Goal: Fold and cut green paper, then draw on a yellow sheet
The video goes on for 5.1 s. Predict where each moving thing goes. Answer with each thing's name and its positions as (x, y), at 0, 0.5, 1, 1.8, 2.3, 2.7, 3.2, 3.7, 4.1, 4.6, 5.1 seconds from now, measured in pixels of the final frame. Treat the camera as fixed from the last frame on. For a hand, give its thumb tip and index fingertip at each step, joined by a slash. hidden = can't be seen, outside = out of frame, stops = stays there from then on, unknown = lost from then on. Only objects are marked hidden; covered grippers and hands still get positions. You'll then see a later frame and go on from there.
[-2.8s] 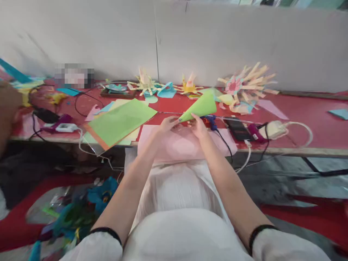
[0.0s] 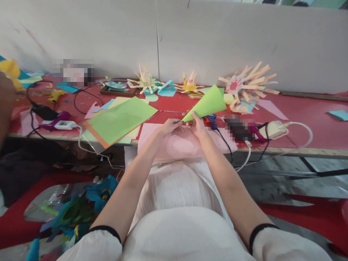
rolled light green paper sheet: (208, 103) (201, 103) (199, 103) (197, 103) (196, 102) (186, 98) (187, 98) (187, 98) (186, 100) (188, 101) (192, 96)
left hand: (185, 122)/(183, 126) (185, 122)/(183, 127) (186, 121)/(184, 125) (184, 121)/(181, 125) (184, 120)/(181, 125) (178, 114)/(177, 119) (179, 115)/(176, 120) (179, 115)/(176, 121) stops
right hand: (192, 111)/(188, 111) (187, 114)/(182, 114) (187, 114)/(183, 116) (189, 114)/(189, 114) (189, 113)/(188, 113) (186, 116)/(185, 110) (179, 119)/(182, 108) (182, 117)/(181, 108) (182, 118)/(182, 108) (185, 121)/(182, 108) (184, 115)/(183, 116)

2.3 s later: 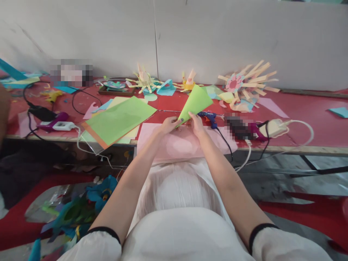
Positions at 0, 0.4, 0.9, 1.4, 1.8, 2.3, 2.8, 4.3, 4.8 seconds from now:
rolled light green paper sheet: (196, 102) (185, 97) (186, 97) (186, 97) (185, 100) (187, 100) (192, 95) (203, 100) (198, 98)
left hand: (184, 120)/(180, 125) (178, 114)/(176, 119) (178, 114)/(175, 120) (178, 114)/(175, 120) (178, 115)/(175, 120) (178, 115)/(176, 120) (180, 114)/(178, 119) (172, 113)/(174, 111) (165, 111)/(166, 107)
right hand: (188, 112)/(187, 113) (185, 115)/(184, 109) (178, 118)/(182, 107) (181, 117)/(180, 108) (182, 117)/(181, 107) (185, 120)/(181, 107) (184, 114)/(182, 115) (195, 110)/(194, 111) (213, 107)/(199, 109)

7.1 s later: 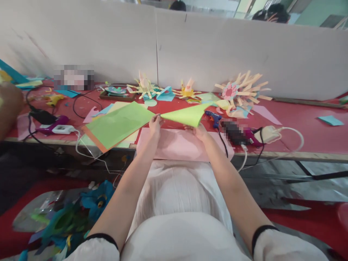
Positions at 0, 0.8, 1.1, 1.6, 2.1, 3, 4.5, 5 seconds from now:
rolled light green paper sheet: (188, 115) (197, 102) (197, 100) (197, 99) (199, 98) (204, 105) (204, 103) (204, 101)
left hand: (161, 116)/(160, 114) (177, 124)/(177, 124) (182, 129)/(180, 126) (182, 128)/(181, 125) (182, 129)/(181, 125) (178, 123)/(177, 128) stops

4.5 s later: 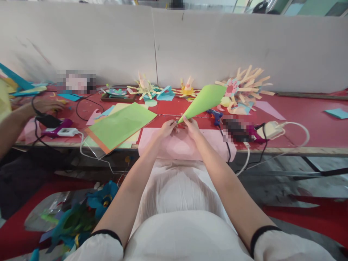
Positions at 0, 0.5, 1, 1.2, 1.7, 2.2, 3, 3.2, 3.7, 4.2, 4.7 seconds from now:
rolled light green paper sheet: (204, 101) (204, 99) (201, 94) (199, 91) (196, 91) (192, 93) (188, 93) (188, 95) (188, 97) stops

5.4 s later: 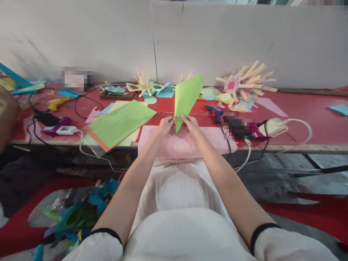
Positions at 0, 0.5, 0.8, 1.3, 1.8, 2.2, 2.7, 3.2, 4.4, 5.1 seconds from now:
rolled light green paper sheet: (187, 98) (185, 98) (185, 98) (183, 99) (185, 99) (193, 96) (190, 97) (194, 97) (201, 96) (195, 95)
right hand: (182, 115)/(179, 116) (182, 115)/(179, 115) (182, 115)/(179, 115) (183, 114)/(180, 115) (184, 114)/(182, 115) (189, 111)/(187, 113) (187, 113)/(185, 115) (190, 111)/(188, 113) (194, 109)/(191, 113) (182, 115)/(185, 113)

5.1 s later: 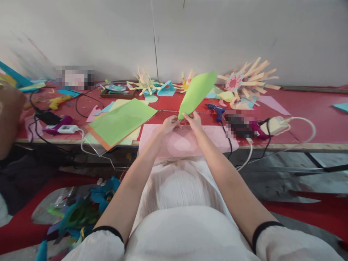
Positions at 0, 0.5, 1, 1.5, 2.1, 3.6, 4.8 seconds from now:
rolled light green paper sheet: (196, 93) (197, 93) (194, 96) (195, 95) (196, 94) (195, 95) (182, 100)
left hand: (183, 120)/(181, 121) (179, 120)/(176, 123) (179, 118)/(176, 123) (181, 119)/(179, 123) (181, 120)/(179, 125) (181, 119)/(180, 124) (179, 114)/(178, 118)

